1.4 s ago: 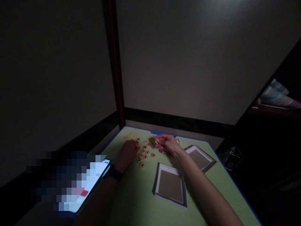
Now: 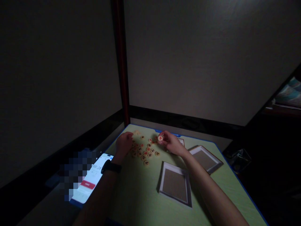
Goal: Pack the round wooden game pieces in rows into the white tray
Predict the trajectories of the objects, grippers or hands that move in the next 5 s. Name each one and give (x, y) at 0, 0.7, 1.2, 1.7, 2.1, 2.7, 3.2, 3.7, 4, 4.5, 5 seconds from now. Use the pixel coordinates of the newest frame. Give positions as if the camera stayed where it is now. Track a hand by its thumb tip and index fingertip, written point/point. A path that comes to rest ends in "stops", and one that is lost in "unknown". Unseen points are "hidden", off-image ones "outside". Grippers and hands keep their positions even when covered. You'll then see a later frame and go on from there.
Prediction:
left hand: (129, 136)/(132, 135) (124, 141)/(126, 142) (123, 143)/(127, 140) (126, 145)/(128, 144) (126, 143)/(128, 145) (120, 137)/(123, 134) (118, 134)/(121, 130) (129, 141)/(134, 134) (128, 144)/(132, 136) (129, 140)/(133, 136) (136, 138)/(139, 131)
right hand: (158, 142)/(159, 138) (159, 148)/(157, 147) (159, 150)/(156, 150) (152, 155)/(148, 157) (161, 149)/(152, 150) (153, 157)/(148, 159) (163, 141)/(157, 140) (145, 133)/(139, 128) (137, 134)/(131, 132) (138, 137)/(135, 139) (138, 135)/(135, 135)

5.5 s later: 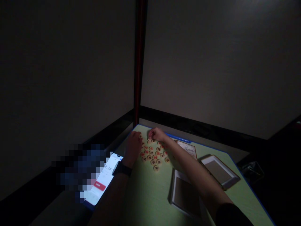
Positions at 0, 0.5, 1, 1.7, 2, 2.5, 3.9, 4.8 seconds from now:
left hand: (140, 138)/(142, 134) (136, 138)/(137, 133) (135, 138)/(136, 134) (135, 137)/(136, 133) (135, 138)/(136, 133) (135, 137)/(136, 134) (136, 141)/(135, 139) (130, 136)/(132, 135)
right hand: (152, 139)/(148, 138) (150, 144)/(148, 144) (154, 142)/(147, 143) (150, 139)/(144, 139) (149, 140)/(147, 142) (144, 140)/(142, 141) (171, 145)/(164, 145) (167, 142)/(162, 143)

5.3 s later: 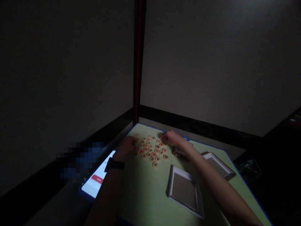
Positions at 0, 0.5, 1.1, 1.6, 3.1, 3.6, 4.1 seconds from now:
white cardboard tray: (185, 191) (185, 191) (185, 191) (185, 191) (182, 186) (181, 187) (183, 185)
round wooden game piece: hidden hidden (161, 148) (173, 167) (172, 172) (173, 173) (173, 169)
round wooden game piece: hidden hidden hidden hidden (166, 154) (174, 159) (172, 158)
left hand: (133, 146)/(135, 144) (133, 147)/(135, 143) (134, 145)/(134, 146) (133, 143)/(133, 145) (165, 152)/(165, 154) (174, 161)/(176, 161) (174, 161)/(174, 159)
right hand: (166, 140)/(162, 142) (161, 160)/(158, 161) (164, 157)/(161, 154) (180, 178)/(175, 176) (175, 176)/(175, 173) (175, 176)/(174, 172) (175, 172)/(174, 169)

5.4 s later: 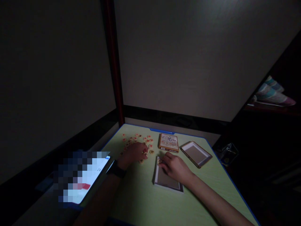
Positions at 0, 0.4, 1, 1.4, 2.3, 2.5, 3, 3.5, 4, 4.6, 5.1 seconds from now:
round wooden game piece: (146, 153) (146, 152) (155, 152) hidden hidden hidden (157, 159) (161, 160) (162, 159) hidden hidden
left hand: (144, 157)/(146, 154) (145, 157)/(146, 153) (152, 155)/(155, 151) (161, 167)/(161, 155) (162, 165)/(160, 160) (162, 165)/(160, 161) (158, 166)/(160, 160) (160, 165)/(161, 164) (161, 161)/(161, 161) (162, 155)/(158, 158) (162, 154)/(157, 157)
right hand: (160, 164)/(162, 164) (164, 165)/(163, 164) (164, 159)/(160, 155) (161, 165)/(157, 162) (161, 164)/(161, 160) (160, 164)/(160, 159) (164, 167)/(162, 162) (170, 168)/(168, 167) (169, 167)/(167, 167) (163, 163)/(160, 160) (162, 163)/(161, 160)

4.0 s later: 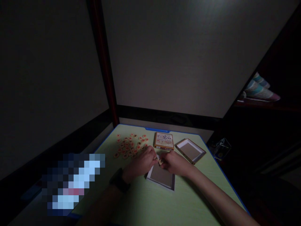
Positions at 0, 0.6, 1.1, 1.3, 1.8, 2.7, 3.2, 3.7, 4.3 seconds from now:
round wooden game piece: (160, 162) (154, 159) (155, 159) (155, 159) (154, 159) hidden hidden hidden hidden
left hand: (156, 159)/(156, 160) (157, 153)/(153, 157) (157, 153)/(153, 156) (157, 153)/(152, 156) (156, 153)/(153, 156) (156, 161)/(157, 158) stops
right hand: (164, 165)/(162, 165) (158, 162)/(156, 159) (158, 162)/(157, 159) (157, 162)/(155, 161) (157, 161)/(155, 159) (158, 157)/(159, 157) (161, 158)/(156, 160) (161, 162)/(155, 160) (158, 161)/(155, 159)

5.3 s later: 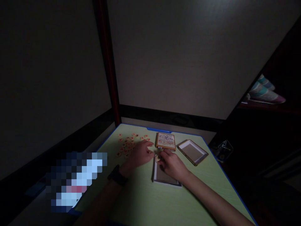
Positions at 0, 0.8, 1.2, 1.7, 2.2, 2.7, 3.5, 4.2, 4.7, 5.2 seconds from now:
round wooden game piece: hidden hidden hidden hidden hidden hidden (134, 139) (131, 140) (147, 142) (166, 162)
left hand: (150, 152)/(153, 147) (130, 135)/(131, 132) (131, 135)/(132, 133) (132, 135)/(133, 134) (130, 135)/(132, 132) (131, 134)/(132, 133) (126, 141)/(133, 135) (127, 140)/(131, 140) (129, 139)/(130, 141) (129, 140)/(129, 142)
right hand: (161, 162)/(158, 159) (163, 163)/(159, 154) (164, 163)/(159, 153) (164, 163)/(159, 154) (164, 164)/(158, 154) (164, 164)/(158, 154) (135, 141)/(132, 140) (133, 142)/(130, 137) (150, 145)/(146, 141) (169, 165)/(165, 165)

